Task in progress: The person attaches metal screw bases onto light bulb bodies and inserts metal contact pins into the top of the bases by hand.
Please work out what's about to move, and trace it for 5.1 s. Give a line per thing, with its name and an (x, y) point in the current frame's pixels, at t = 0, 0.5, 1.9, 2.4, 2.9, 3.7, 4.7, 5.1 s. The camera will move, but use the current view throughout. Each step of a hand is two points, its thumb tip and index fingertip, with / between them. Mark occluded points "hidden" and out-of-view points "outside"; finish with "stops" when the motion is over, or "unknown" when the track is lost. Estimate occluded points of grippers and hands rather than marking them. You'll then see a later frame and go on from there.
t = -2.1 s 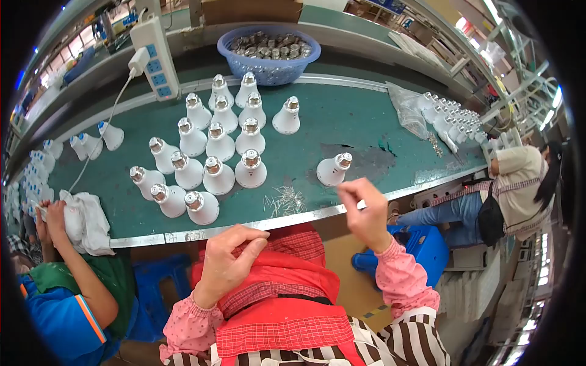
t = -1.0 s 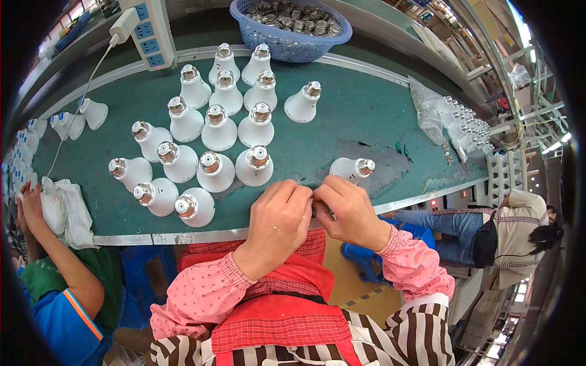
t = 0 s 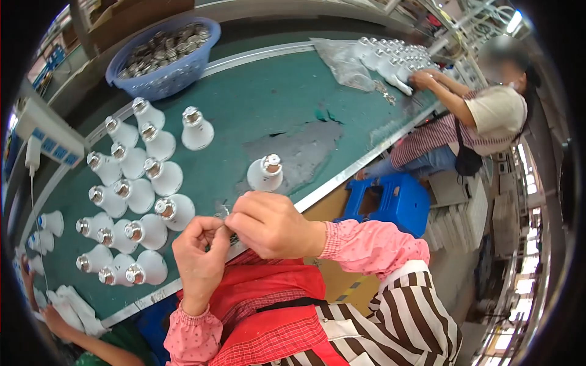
white light bulb with metal base: (266, 173) (266, 173) (266, 173) (266, 173) (266, 173) (266, 173) (275, 166) (277, 165)
thin metal contact pin: (225, 222) (237, 233) (223, 218) (232, 218) (240, 224) (274, 162) stops
left hand: (225, 228)/(224, 227) (232, 236)/(230, 239) (222, 225)/(220, 227) (226, 222)/(226, 228) (237, 232)/(239, 234) (256, 210)/(259, 209) (273, 178)/(264, 159) (274, 177)/(263, 158)
right hand: (241, 228)/(236, 222) (248, 229)/(245, 227) (234, 217)/(230, 213) (244, 217)/(236, 212) (249, 223)/(247, 220) (283, 163)/(282, 161) (280, 163)/(276, 157) (282, 163)/(276, 158)

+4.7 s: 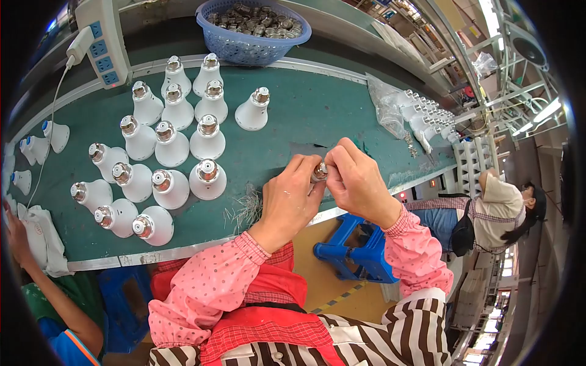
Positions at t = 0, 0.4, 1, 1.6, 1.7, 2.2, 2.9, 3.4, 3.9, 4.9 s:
white light bulb with metal base: (316, 173) (317, 173) (316, 173) (317, 174) (318, 173) (318, 174) (317, 174) (318, 170) (364, 163) (359, 156)
white light bulb with metal base: (208, 179) (208, 179) (208, 179) (208, 179) (208, 179) (208, 179) (208, 179) (208, 179) (231, 179) (282, 179)
white light bulb with metal base: (153, 225) (153, 225) (153, 225) (153, 225) (153, 225) (153, 225) (153, 225) (153, 225) (181, 183) (268, 141)
white light bulb with metal base: (169, 188) (169, 188) (169, 188) (169, 188) (169, 188) (169, 188) (169, 188) (169, 188) (202, 152) (315, 125)
white light bulb with metal base: (208, 138) (208, 138) (208, 138) (208, 138) (208, 138) (208, 138) (208, 138) (208, 138) (227, 125) (334, 134)
white light bulb with metal base: (170, 145) (170, 145) (170, 145) (170, 145) (170, 145) (170, 145) (170, 145) (170, 145) (179, 125) (318, 90)
left hand: (319, 182)/(319, 162) (320, 181)/(318, 161) (322, 180)/(318, 163) (322, 181)/(320, 163) (321, 181)/(318, 163) (322, 180)/(320, 163) (317, 185)/(312, 157) (160, 253)/(123, 221) (205, 197)/(168, 131) (299, 114)/(292, 94)
right hand: (332, 171)/(334, 165) (333, 172)/(333, 166) (329, 159)/(329, 162) (331, 158)/(331, 161) (334, 159)/(330, 162) (332, 162)/(330, 161) (329, 166)/(327, 160) (317, 171)/(328, 157) (363, 162)/(373, 153) (279, 194)/(302, 162)

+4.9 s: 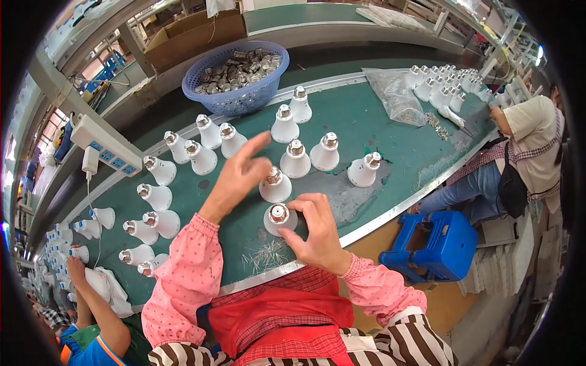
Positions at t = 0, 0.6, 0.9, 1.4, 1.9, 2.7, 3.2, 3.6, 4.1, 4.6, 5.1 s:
white light bulb with metal base: (279, 220) (331, 197) (333, 195) (333, 195) (323, 198) stops
white light bulb with metal base: (295, 160) (298, 164) (298, 191) stops
white light bulb with metal base: (285, 125) (294, 136) (298, 158) stops
white light bulb with metal base: (299, 106) (334, 128) stops
blue plastic basket of metal screw bases: (235, 78) (235, 78) (235, 78) (238, 87) (242, 96) stops
thin metal contact pin: hidden hidden hidden hidden hidden (259, 234) (266, 240) (273, 252) (289, 249) (294, 234) (298, 240)
left hand: (268, 160)/(268, 136) (298, 97)/(314, 130) (303, 113)/(298, 114) (251, 118)/(250, 110) (229, 197)/(222, 179) (254, 239)/(253, 234) (266, 246)/(266, 246) (264, 257)/(261, 258) (284, 253)/(282, 252) (292, 239)/(291, 241) (294, 246)/(296, 248)
right hand: (282, 233)/(289, 201) (325, 205)/(339, 184) (330, 206)/(342, 183) (333, 203)/(344, 184) (288, 243)/(281, 238) (272, 237)/(266, 234) (276, 243)/(269, 241) (285, 246)/(283, 245) (298, 247)/(294, 243) (306, 240)/(304, 236) (306, 242)/(306, 239)

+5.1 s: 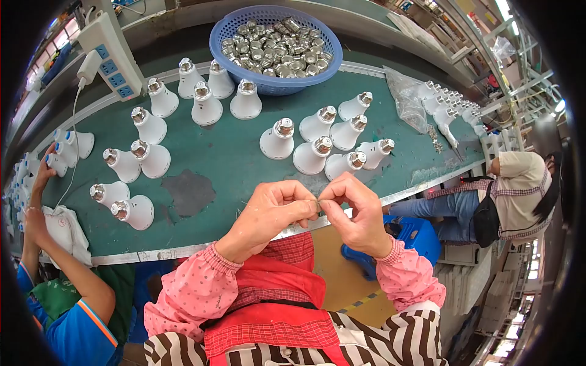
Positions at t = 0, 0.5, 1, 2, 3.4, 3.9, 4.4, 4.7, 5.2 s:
white light bulb with metal base: (311, 156) (311, 156) (321, 150) (323, 150) (323, 150) (322, 149) (321, 149) (316, 151) (312, 154)
thin metal contact pin: (318, 201) (319, 197) (328, 137) (323, 138) (325, 139) hidden hidden hidden hidden
left hand: (313, 206)/(313, 209) (317, 203)/(314, 204) (323, 160)/(320, 136) (322, 159)/(319, 137) (323, 159)/(318, 139) (322, 160)/(319, 140) (324, 158)/(319, 140) (313, 155)/(305, 129) (269, 158)/(267, 139)
right hand: (324, 205)/(326, 201) (326, 200)/(330, 197) (336, 141)/(337, 138) (334, 139)/(332, 136) (325, 138)/(330, 136) (327, 139)/(331, 136) (329, 136)/(331, 135) (338, 146)/(338, 136) (278, 203)/(277, 199)

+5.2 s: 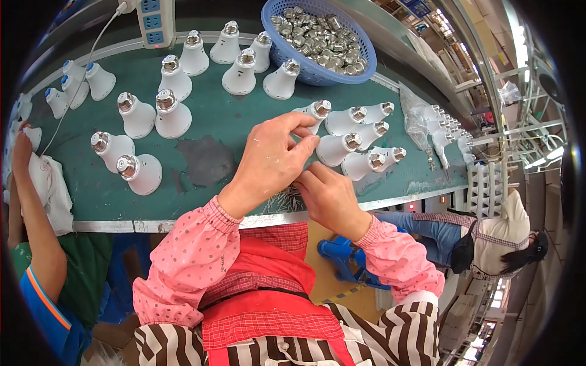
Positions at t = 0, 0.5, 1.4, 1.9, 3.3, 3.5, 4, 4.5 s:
thin metal contact pin: hidden hidden (332, 176) (326, 173) (350, 172) (354, 173) (358, 176) (356, 164)
left hand: (313, 141)/(311, 122) (280, 141)/(279, 127) (324, 183)/(322, 180) (317, 178)/(314, 179) (344, 176)/(340, 178) (347, 173)/(344, 174) (351, 180)/(347, 181) (354, 169)/(350, 174)
right hand: (302, 187)/(303, 182) (294, 169)/(295, 167) (339, 181)/(343, 176) (347, 193)/(349, 192) (360, 178)/(360, 175) (365, 177)/(369, 170) (364, 177)/(368, 174) (362, 169)/(365, 166)

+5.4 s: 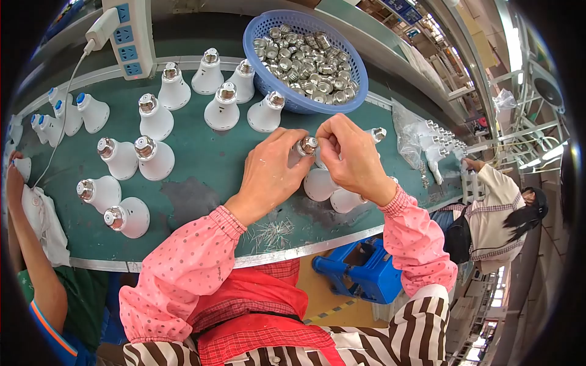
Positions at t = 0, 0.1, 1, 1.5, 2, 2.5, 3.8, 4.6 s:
white light bulb with metal base: (302, 149) (302, 149) (303, 150) (302, 149) (302, 150) (307, 158) (307, 169) (307, 169)
thin metal contact pin: hidden hidden hidden hidden hidden hidden (309, 220) (309, 233)
left hand: (310, 157)/(305, 136) (310, 156)/(305, 136) (308, 158)/(304, 138) (309, 159)/(303, 137) (309, 159)/(304, 137) (315, 169)/(308, 146) (303, 224)/(303, 220) (299, 236)/(296, 237)
right hand: (324, 144)/(326, 138) (323, 144)/(324, 139) (319, 141)/(322, 137) (316, 136)/(319, 139) (315, 136)/(319, 138) (297, 233)/(296, 229) (313, 226)/(318, 220) (315, 249)/(320, 244)

